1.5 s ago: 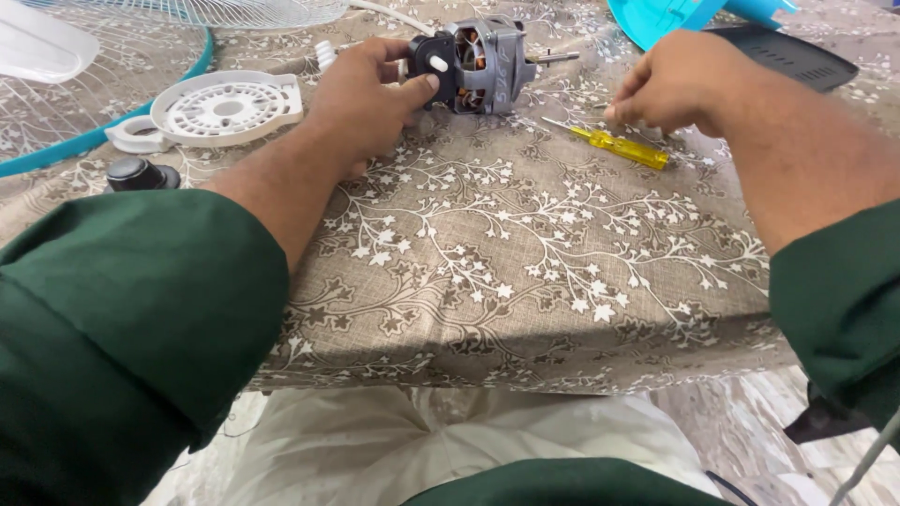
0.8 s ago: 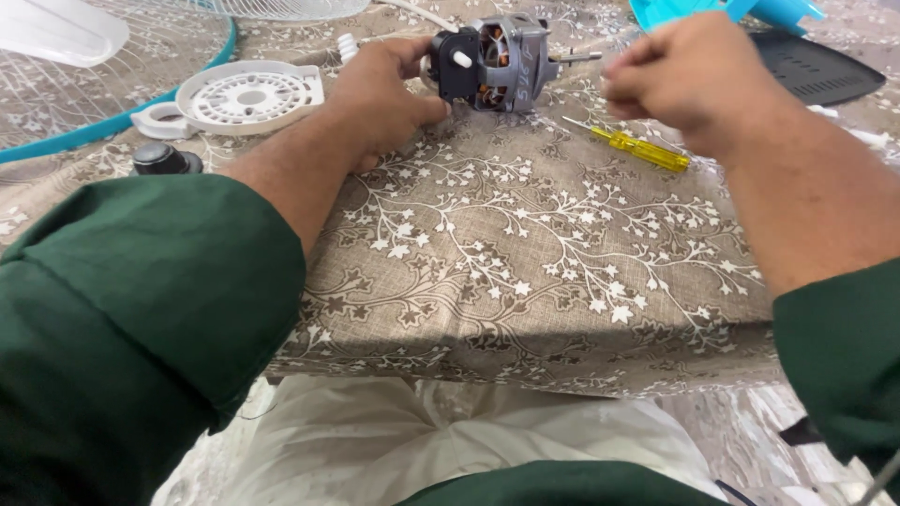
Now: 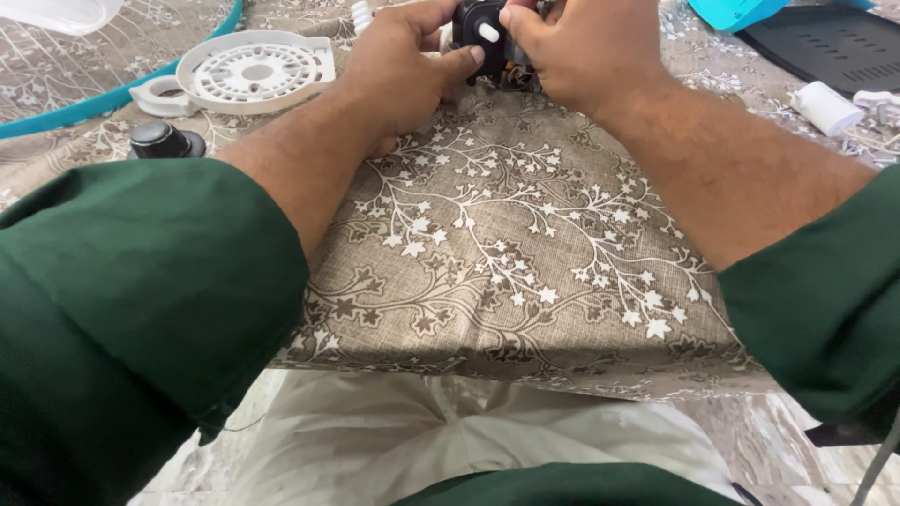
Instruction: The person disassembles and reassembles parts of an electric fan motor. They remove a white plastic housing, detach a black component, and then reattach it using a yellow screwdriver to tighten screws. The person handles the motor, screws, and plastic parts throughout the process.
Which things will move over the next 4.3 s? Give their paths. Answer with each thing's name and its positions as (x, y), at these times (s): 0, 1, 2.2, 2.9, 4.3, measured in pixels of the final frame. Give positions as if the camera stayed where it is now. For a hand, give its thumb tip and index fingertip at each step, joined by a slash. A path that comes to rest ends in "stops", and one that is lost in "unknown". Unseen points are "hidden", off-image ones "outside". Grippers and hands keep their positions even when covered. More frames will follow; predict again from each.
yellow screwdriver: (674, 139) (674, 139) (674, 139) (633, 29) (546, 61)
grey fan motor with black gearbox: (501, 39) (506, 44) (524, 42) (518, 46) (524, 42)
left hand: (481, 57)/(488, 15) (476, 60)/(482, 26) (477, 68)/outside (466, 80)/(455, 2) (477, 88)/(466, 12)
right hand: (512, 17)/(526, 21) (515, 9)/(526, 14) outside (638, 55)/(639, 51) (547, 72)/(557, 70)

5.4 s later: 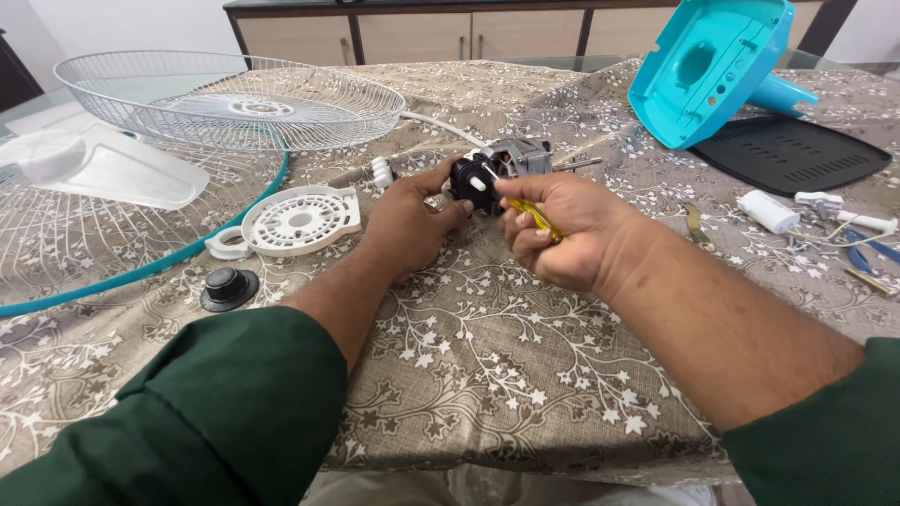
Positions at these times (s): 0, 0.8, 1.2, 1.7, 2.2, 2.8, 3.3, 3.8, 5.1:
yellow screwdriver: (523, 208) (521, 205) (517, 208) (520, 215) (516, 215) (517, 216) (516, 220) stops
left hand: (469, 212)/(457, 162) (469, 212)/(455, 159) (470, 211)/(456, 158) (472, 212)/(458, 157) (469, 210)/(457, 157) (470, 213)/(457, 160) (471, 212)/(459, 157) (467, 231)/(456, 155) (472, 228)/(459, 151)
right hand: (510, 175)/(506, 200) (515, 171)/(505, 199) (516, 177)/(502, 206) (503, 186)/(502, 207) (509, 185)/(494, 206) (506, 185)/(489, 204) (505, 187)/(499, 213) (507, 189)/(496, 211) (501, 191)/(492, 213)

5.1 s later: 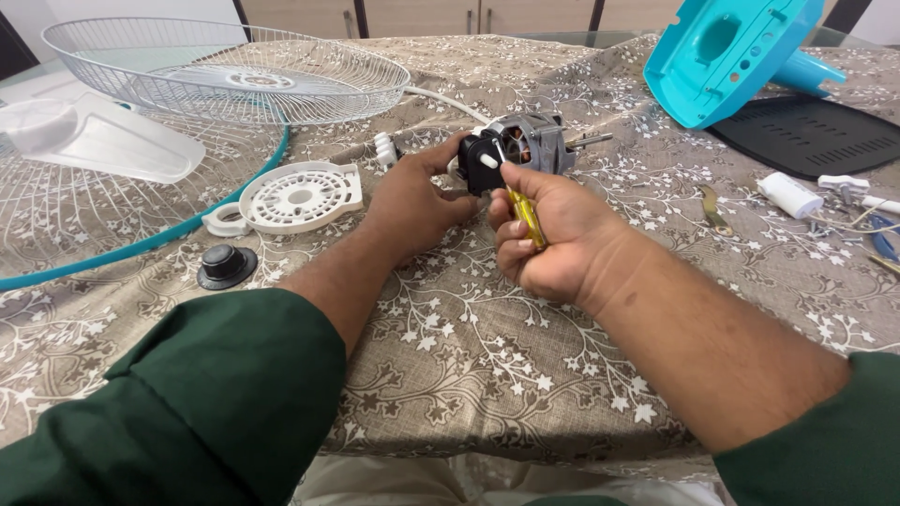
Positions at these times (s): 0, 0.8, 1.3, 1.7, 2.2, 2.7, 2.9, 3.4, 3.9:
yellow screwdriver: (522, 207) (682, 120) (656, 167) (574, 154) (491, 190) (494, 185) (496, 185) (502, 181) (551, 184)
right hand: (508, 171)/(499, 193) (632, 150)/(646, 147) (630, 190)/(639, 186) (530, 161)/(535, 161) (464, 193)/(478, 191) (473, 189)/(487, 194) (476, 189)/(488, 194) (470, 190)/(501, 200) (550, 154)/(531, 168)

